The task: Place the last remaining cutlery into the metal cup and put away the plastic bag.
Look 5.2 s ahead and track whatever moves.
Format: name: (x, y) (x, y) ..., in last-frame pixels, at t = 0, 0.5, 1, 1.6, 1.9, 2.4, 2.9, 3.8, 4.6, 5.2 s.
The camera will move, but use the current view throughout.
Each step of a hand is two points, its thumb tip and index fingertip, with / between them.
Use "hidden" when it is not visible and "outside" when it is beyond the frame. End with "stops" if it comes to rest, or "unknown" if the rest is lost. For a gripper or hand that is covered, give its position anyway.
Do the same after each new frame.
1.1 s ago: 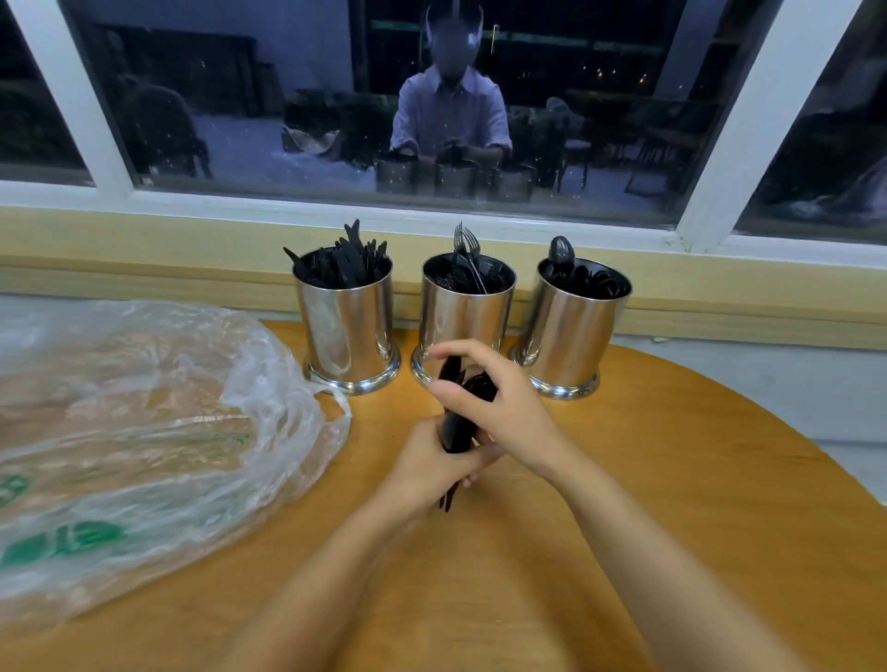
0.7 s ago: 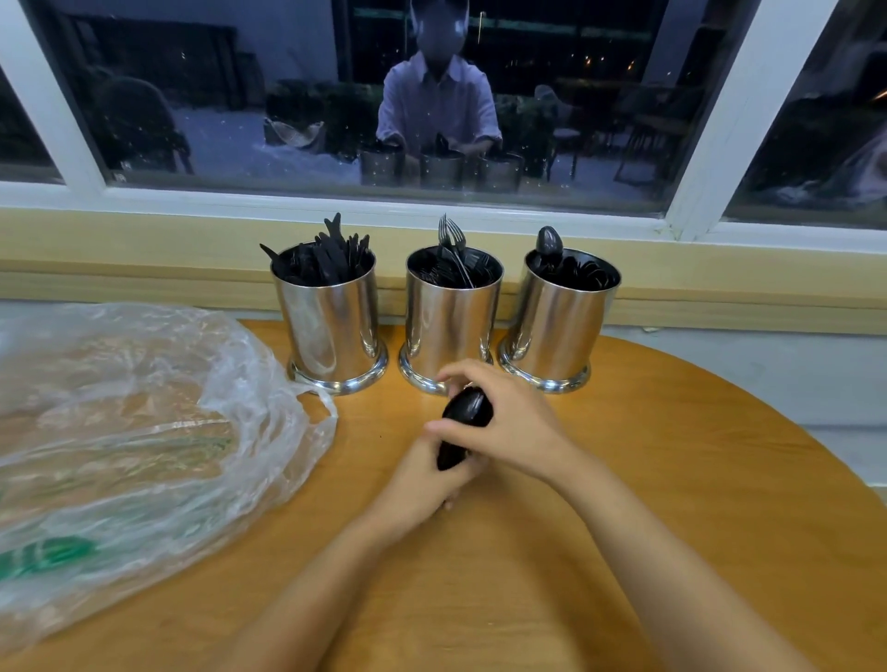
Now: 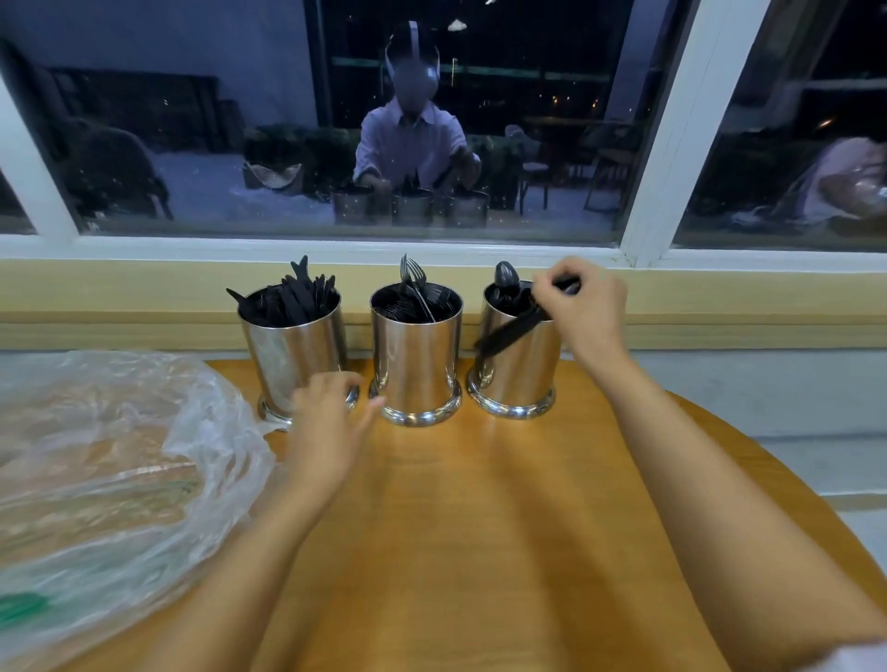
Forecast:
bunch of black plastic spoons: (527, 320) (528, 288) hidden hidden hidden hidden hidden hidden hidden hidden
clear plastic bag with green print: (111, 492) (170, 489) (283, 499) (255, 600) (357, 659) outside outside outside hidden outside
left hand: (380, 399)/(362, 386) (327, 430)/(293, 421) (438, 431)/(435, 418) (295, 539)/(303, 520) (374, 630)/(366, 600) (411, 573)/(322, 505) (434, 599)/(451, 609) (456, 623)/(428, 554) outside outside
right hand: (537, 278)/(539, 292) (527, 245)/(532, 255) (507, 288)/(517, 276) (361, 546)/(364, 518) (458, 605)/(466, 557) (469, 646)/(489, 549) outside/(493, 509) (428, 668)/(463, 532) outside outside

